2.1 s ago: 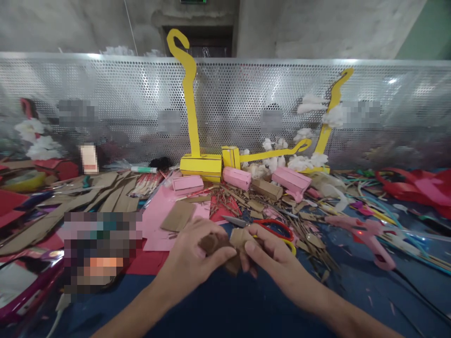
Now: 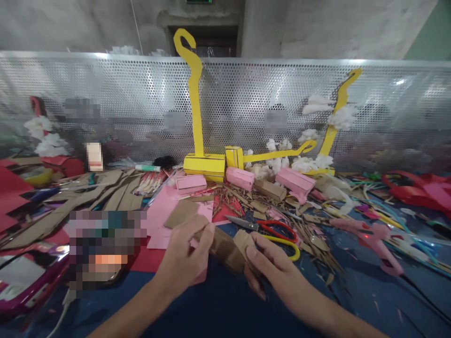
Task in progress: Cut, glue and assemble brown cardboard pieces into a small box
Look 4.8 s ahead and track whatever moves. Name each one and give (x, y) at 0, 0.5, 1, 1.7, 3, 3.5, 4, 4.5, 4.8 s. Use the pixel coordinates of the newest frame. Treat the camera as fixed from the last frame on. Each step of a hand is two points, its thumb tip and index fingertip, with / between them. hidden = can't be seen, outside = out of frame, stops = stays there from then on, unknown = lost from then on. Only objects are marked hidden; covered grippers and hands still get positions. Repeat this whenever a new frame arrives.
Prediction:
small brown cardboard piece: (245, 244) (247, 251) (250, 250) (244, 248) (244, 248) (245, 246) (242, 260) (241, 255) (239, 262)
left hand: (212, 225)/(210, 242) (230, 249)/(238, 247) (221, 231)/(224, 239) (228, 242)/(233, 247) (224, 242)/(230, 251) (219, 241)/(222, 249) (238, 258)/(244, 251) (231, 260)/(247, 259) (237, 273)/(249, 273)
right hand: (247, 244)/(246, 261) (246, 258)/(241, 258) (247, 255)/(243, 256) (247, 255)/(244, 258) (247, 252)/(245, 261) (247, 246)/(247, 260) (245, 256)/(245, 286) (251, 257)/(256, 260) (253, 258)/(251, 259)

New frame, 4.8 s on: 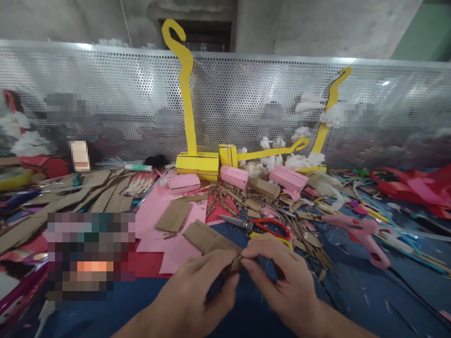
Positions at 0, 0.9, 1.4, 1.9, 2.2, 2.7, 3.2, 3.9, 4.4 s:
small brown cardboard piece: (232, 263) (226, 265) (218, 261) (221, 263) (222, 262) (222, 256) (220, 258) (220, 258) (211, 241)
left hand: (229, 275)/(241, 275) (230, 268)/(241, 267) (225, 257)/(231, 270) (225, 260)/(231, 274) (226, 261)/(234, 271) (225, 257)/(235, 266) (224, 260)/(230, 266) (227, 259)/(233, 271) (222, 241)/(231, 238)
right hand: (246, 258)/(244, 260) (244, 256)/(243, 268) (249, 249)/(245, 259) (241, 253)/(237, 263) (245, 257)/(241, 266) (237, 249)/(239, 260) (239, 256)/(236, 262) (247, 249)/(246, 255) (248, 233)/(265, 254)

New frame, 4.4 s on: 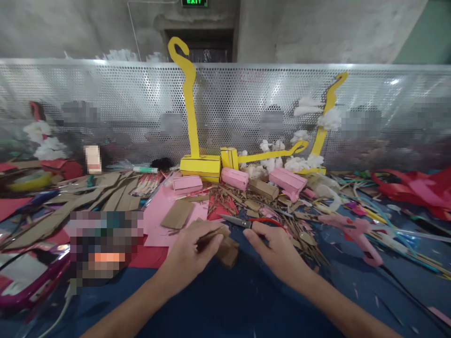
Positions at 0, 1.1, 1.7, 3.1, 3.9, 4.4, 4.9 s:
brown cardboard box: (221, 247) (221, 226) (233, 220) (233, 215) (215, 268) (217, 263) (219, 270)
left hand: (220, 236)/(229, 233) (205, 231)/(216, 223) (214, 228)/(220, 212) (228, 234)/(234, 212) (226, 254)/(229, 235) unknown
right hand: (245, 230)/(260, 249) (238, 241)/(237, 219) (257, 225)/(250, 222) (238, 243)/(236, 252) (231, 247)/(238, 255) (231, 248)/(239, 258) (234, 253)/(237, 263)

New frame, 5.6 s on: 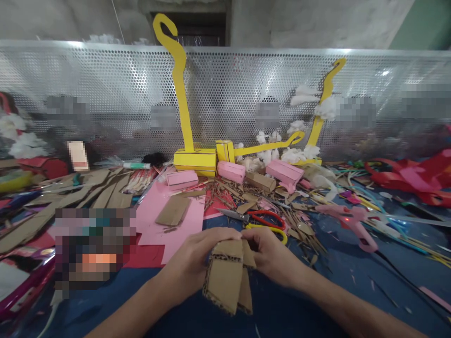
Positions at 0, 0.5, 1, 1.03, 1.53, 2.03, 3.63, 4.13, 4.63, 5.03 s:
brown cardboard box: (229, 273) (220, 275) (246, 289) (248, 292) (239, 279) (253, 290) (226, 270) (222, 271) (218, 273) (248, 287)
right hand: (233, 255)/(233, 262) (231, 253)/(236, 264) (236, 257)/(247, 260) (236, 257)/(246, 260) (233, 249)/(235, 250) (236, 253)/(242, 254) (231, 249)/(239, 249) (239, 241)/(243, 244) (234, 248)/(238, 248) (238, 253)/(246, 252)

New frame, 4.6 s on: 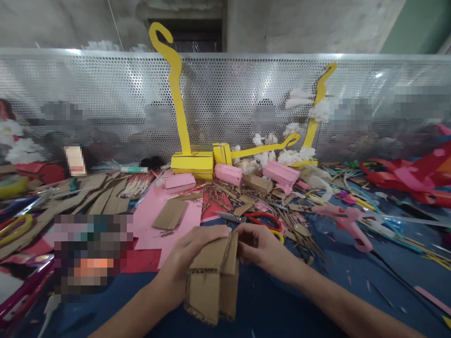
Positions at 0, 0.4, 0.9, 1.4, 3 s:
brown cardboard box: (214, 276) (243, 290) (242, 289) (240, 288) (219, 267)
left hand: (221, 263)/(230, 238) (229, 270)/(243, 251) unknown
right hand: (229, 251)/(234, 251) (234, 256)/(242, 254) (235, 231)/(247, 250) (229, 261)/(241, 255) (226, 251)/(235, 249)

